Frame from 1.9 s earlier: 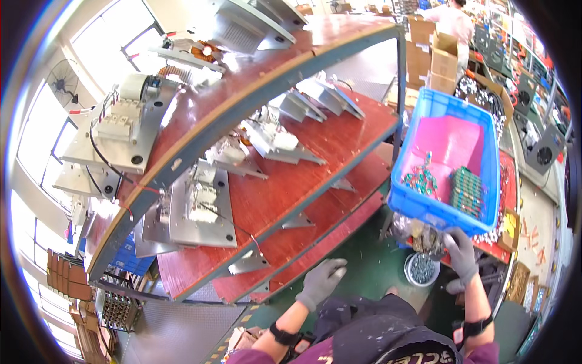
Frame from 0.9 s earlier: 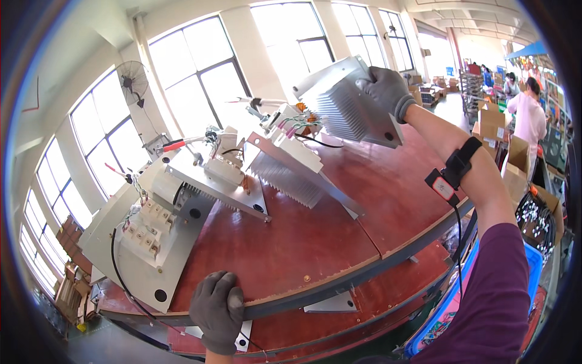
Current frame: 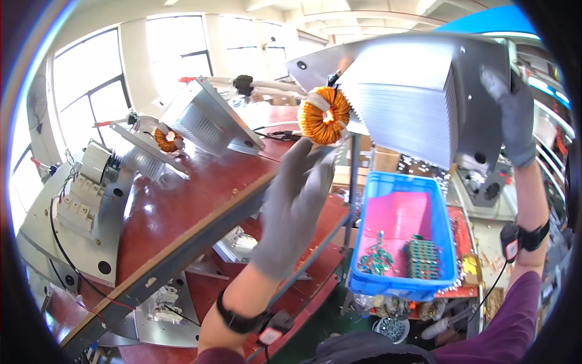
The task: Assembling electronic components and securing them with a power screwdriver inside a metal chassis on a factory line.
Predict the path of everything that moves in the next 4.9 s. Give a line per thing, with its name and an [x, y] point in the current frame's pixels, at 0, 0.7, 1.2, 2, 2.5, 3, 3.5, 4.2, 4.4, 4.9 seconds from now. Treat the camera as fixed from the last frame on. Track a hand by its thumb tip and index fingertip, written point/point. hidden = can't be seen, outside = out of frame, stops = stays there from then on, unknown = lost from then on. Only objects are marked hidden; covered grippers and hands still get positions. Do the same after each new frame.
left hand: [312, 167]/[307, 149] [503, 269]/[503, 259] unknown

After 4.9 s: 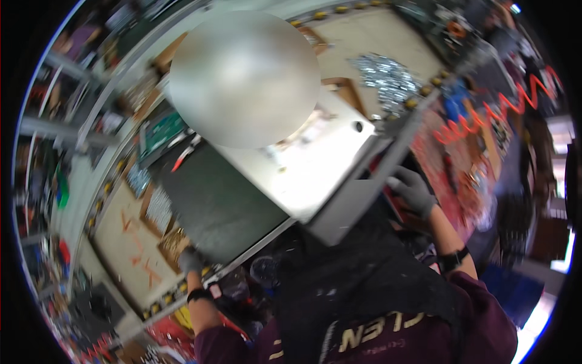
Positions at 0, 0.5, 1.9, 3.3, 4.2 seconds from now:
red and silver pneumatic screwdriver: hidden [456, 159] [390, 329] [385, 315] [450, 265]
left hand: [197, 251]/[194, 249] [182, 270]/[183, 265] [311, 255]/[318, 244] [286, 212]/[289, 211] [364, 211]/[363, 219]
right hand: [393, 180]/[388, 173] [449, 178]/[446, 172] [367, 288]/[361, 284] [350, 277]/[350, 263] [394, 275]/[386, 259]

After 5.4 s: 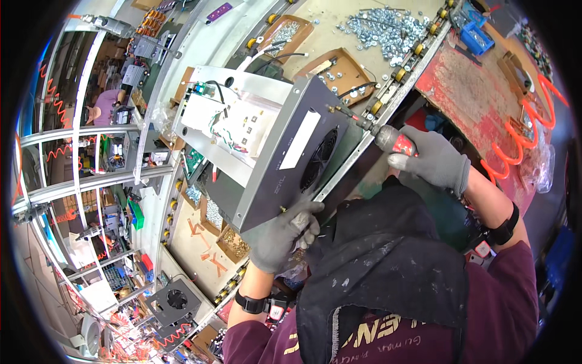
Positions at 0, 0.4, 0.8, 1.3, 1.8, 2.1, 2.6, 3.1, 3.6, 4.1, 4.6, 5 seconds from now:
silver mounting plate with heatsink and electronics: [232, 118] [232, 118] [232, 118] [260, 119] [274, 81] [283, 71] [295, 72] [235, 101] [225, 95] [225, 103] [266, 89] [271, 79]
dark grey metal chassis with fan panel: [296, 150] [296, 150] [296, 150] [323, 139] [328, 74] [325, 39] outside [186, 30] [184, 42] [168, 43] [161, 62] [150, 91]
red and silver pneumatic screwdriver: [391, 139] [393, 119] [399, 115] [480, 85] [462, 72] [444, 62] [389, 37] hidden hidden hidden hidden hidden
left hand: [308, 214]/[322, 209] [293, 222]/[304, 220] [267, 216]/[272, 215] [299, 196]/[308, 193] [198, 124]/[195, 122] [217, 115]/[222, 115] [290, 148]/[311, 147] [294, 147]/[307, 145] [291, 135]/[306, 132] [258, 179]/[269, 163] [300, 174]/[310, 167] [274, 175]/[270, 171]
right hand: [392, 161]/[400, 144] [390, 158]/[401, 141] [402, 161]/[406, 140] [478, 92]/[485, 83] [380, 152]/[381, 136] [400, 111]/[404, 97] outside [235, 26]/[236, 24] [343, 77]/[340, 75] [340, 60]/[332, 59] [321, 46]/[312, 50] [329, 61]/[321, 69]

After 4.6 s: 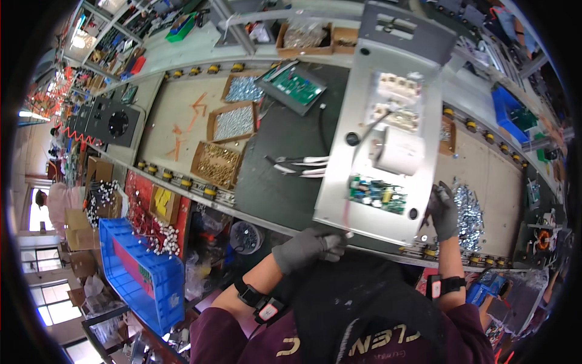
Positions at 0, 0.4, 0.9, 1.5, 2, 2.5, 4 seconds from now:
silver mounting plate with heatsink and electronics: [387, 141] [401, 150] [416, 133] [394, 121] [378, 117] [375, 117] [349, 148]
dark grey metal chassis with fan panel: [407, 35] [406, 39] [384, 30] [403, 52] stops
left hand: [333, 235]/[340, 234] [312, 193]/[313, 185] [338, 196]/[340, 183] [314, 184]/[312, 160] [306, 166]/[301, 157] [316, 169]/[318, 155] [335, 192]/[339, 180]
right hand: [443, 193]/[438, 181] [435, 212]/[424, 202] [467, 205]/[454, 194] [451, 190]/[437, 179] [441, 187]/[426, 176] [441, 187]/[426, 177] [355, 226]/[358, 218]

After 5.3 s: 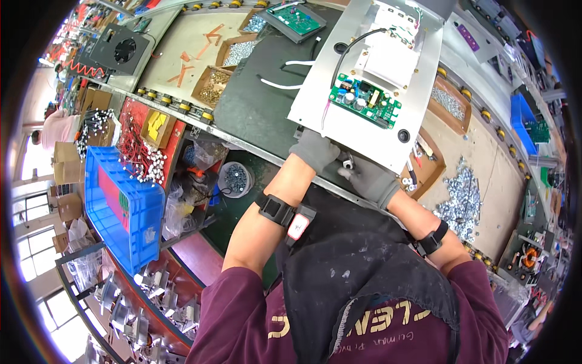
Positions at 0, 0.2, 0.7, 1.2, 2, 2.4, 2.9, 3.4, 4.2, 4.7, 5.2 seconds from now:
red and black wire with white connector: hidden hidden hidden hidden hidden hidden [133, 146] [75, 124] [215, 111] [242, 79] [260, 160]
left hand: [341, 138]/[346, 122] [344, 139]/[349, 118] [350, 135]/[350, 110] [341, 119]/[343, 108] [340, 155]/[343, 143] [203, 152]/[206, 146] [136, 146]/[136, 150] [72, 120]/[73, 120] [208, 127]/[215, 124] [266, 181]/[273, 183] [297, 203]/[297, 196]
right hand: [343, 170]/[343, 153] [361, 154]/[359, 139] [345, 164]/[347, 151] [356, 166]/[356, 157] [365, 150]/[366, 137] [370, 160]/[377, 148] [360, 182]/[360, 180] [229, 140]/[237, 125] [209, 119]/[215, 123] [251, 89]/[245, 70] [331, 193]/[320, 195]

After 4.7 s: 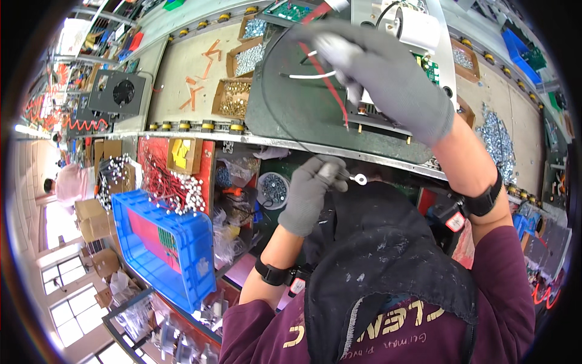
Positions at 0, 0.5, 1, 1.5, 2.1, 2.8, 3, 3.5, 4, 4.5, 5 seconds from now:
red and black wire with white connector: [296, 59] [327, 143] [323, 153] [335, 143] [351, 126] [391, 139] [381, 151] [379, 154] [385, 158] [375, 160] [378, 159]
left hand: [336, 166]/[342, 166] [376, 177]/[373, 170] [359, 180]/[356, 174] [379, 116]/[377, 121] [385, 109]/[386, 112] [390, 121]/[390, 118] [393, 117]/[389, 101] [388, 121]/[393, 111] [404, 146]/[409, 124] [401, 139]/[407, 121] [400, 139]/[411, 120]
right hand: [329, 55]/[309, 42] [403, 159]/[391, 165] [408, 179]/[399, 168] [408, 126]/[405, 119] [410, 132]/[405, 122] [404, 123]/[403, 111] [404, 116]/[399, 108] [416, 115]/[414, 114] [416, 118]/[415, 116] [424, 118]/[422, 108] [431, 122]/[427, 113]

